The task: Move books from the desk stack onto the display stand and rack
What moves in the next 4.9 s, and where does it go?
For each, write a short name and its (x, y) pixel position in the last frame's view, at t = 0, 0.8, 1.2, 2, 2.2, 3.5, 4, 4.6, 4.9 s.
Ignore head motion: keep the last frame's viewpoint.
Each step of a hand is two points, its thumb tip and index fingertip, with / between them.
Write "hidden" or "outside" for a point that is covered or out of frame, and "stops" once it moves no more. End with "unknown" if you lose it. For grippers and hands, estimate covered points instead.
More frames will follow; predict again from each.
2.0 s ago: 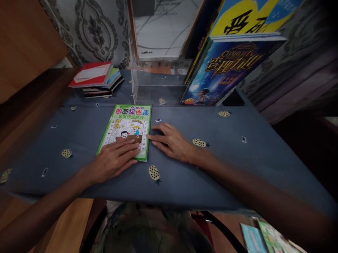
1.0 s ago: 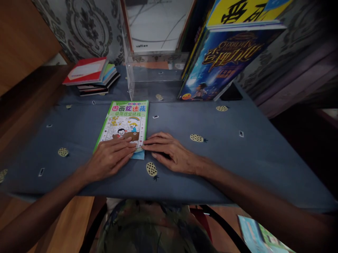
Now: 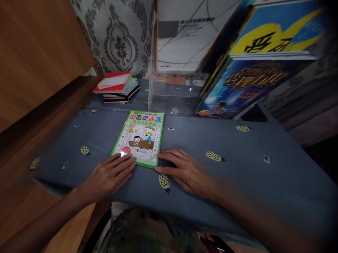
green picture puzzle book: (139, 136) (137, 138) (148, 148) (158, 143) (167, 125) outside outside (197, 1) (194, 6)
left hand: (130, 173)/(140, 166) (129, 123)/(128, 117) (134, 129)/(134, 128) (140, 110)/(142, 109) (136, 108)/(141, 91) (159, 4)/outside unknown
right hand: (168, 170)/(154, 170) (155, 137)/(151, 128) (158, 138)/(156, 126) (179, 116)/(174, 116) (206, 117)/(191, 112) outside outside outside (235, 6)/outside

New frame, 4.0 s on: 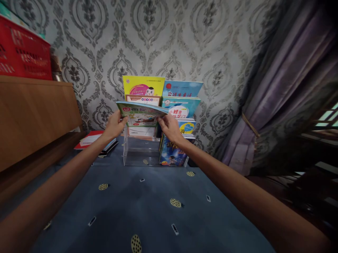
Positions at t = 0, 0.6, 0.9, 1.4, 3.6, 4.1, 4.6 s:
right hand: (158, 118)/(157, 120) (160, 121)/(161, 104) (158, 122)/(159, 104) (154, 122)/(153, 111) (151, 127)/(151, 116) (152, 139)/(148, 128) (139, 181)/(133, 171)

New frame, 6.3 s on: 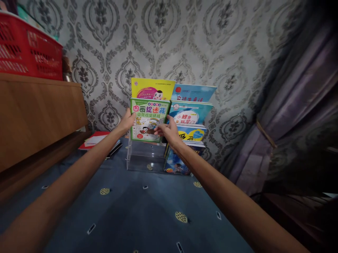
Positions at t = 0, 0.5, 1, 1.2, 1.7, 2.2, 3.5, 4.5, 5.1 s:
red picture puzzle book: (96, 140) (96, 140) (96, 140) (97, 140) (96, 143) (91, 173) (115, 210) (119, 198) (121, 199)
left hand: (136, 113)/(136, 111) (135, 115)/(136, 111) (117, 132)/(116, 128) (111, 152)/(108, 140) (96, 154)/(104, 148) (102, 189)/(106, 189) (121, 182)/(119, 179) (111, 179)/(108, 181) (114, 182)/(117, 178)
right hand: (158, 125)/(164, 114) (158, 126)/(164, 114) (156, 141)/(161, 129) (146, 168)/(146, 155) (141, 188)/(137, 185) (141, 189)/(137, 187) outside (116, 206)/(115, 192) (141, 191)/(142, 181)

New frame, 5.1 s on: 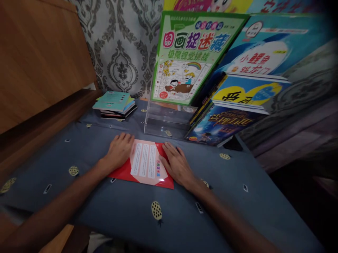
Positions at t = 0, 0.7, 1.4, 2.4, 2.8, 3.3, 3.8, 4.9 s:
red picture puzzle book: (143, 162) (143, 162) (143, 162) (143, 162) (143, 162) (135, 152) (133, 152) (136, 152)
left hand: (133, 144)/(134, 141) (122, 144)/(126, 141) (101, 164)/(115, 160) (153, 191)/(167, 190) (159, 196)/(171, 189) (123, 185)/(131, 181) (134, 136)/(135, 128) (149, 166)/(156, 159)
right hand: (161, 156)/(161, 146) (161, 156)/(160, 146) (161, 157)/(160, 145) (165, 152)/(160, 145) (165, 153)/(160, 146) (160, 159)/(155, 158) (160, 160)/(156, 164) (164, 160)/(155, 156)

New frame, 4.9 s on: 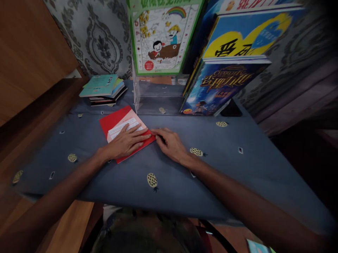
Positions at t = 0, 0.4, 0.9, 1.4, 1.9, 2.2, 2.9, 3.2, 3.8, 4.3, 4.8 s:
red picture puzzle book: (126, 132) (123, 131) (120, 135) (124, 167) (87, 134) (111, 150) (110, 144) stops
left hand: (142, 144)/(150, 137) (135, 154)/(144, 148) (120, 177)/(125, 153) (100, 205)/(117, 197) (56, 103)/(78, 107) (101, 109)/(105, 106) (111, 126)/(117, 126) (112, 126)/(117, 126) (107, 128)/(114, 123) (123, 126)/(125, 120) (135, 139)/(143, 132)
right hand: (156, 136)/(147, 134) (152, 141)/(145, 139) (147, 154)/(142, 142) (159, 210)/(148, 191) (143, 144)/(139, 143) (137, 137)/(142, 140) (115, 136)/(111, 129) (122, 134)/(121, 125) (140, 129)/(135, 121) (142, 122)/(136, 117) (142, 122)/(135, 118)

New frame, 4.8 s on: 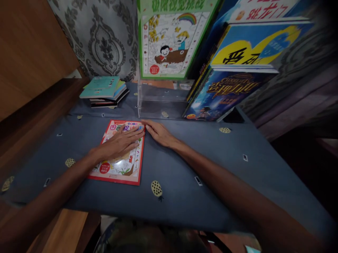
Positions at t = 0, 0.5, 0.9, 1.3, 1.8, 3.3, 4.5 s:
red picture puzzle book: (119, 150) (119, 150) (119, 150) (119, 150) (116, 150) (115, 145) (110, 145)
left hand: (138, 144)/(146, 137) (132, 183)/(146, 171) (131, 206)/(142, 183) (109, 206)/(106, 175) (101, 165)/(94, 148) (137, 151)/(135, 154) (108, 183)/(114, 166)
right hand: (145, 126)/(138, 122) (143, 129)/(137, 124) (141, 132)/(136, 126) (141, 133)/(137, 127) (147, 132)/(142, 133) (150, 131)/(146, 139) (139, 130)/(133, 129)

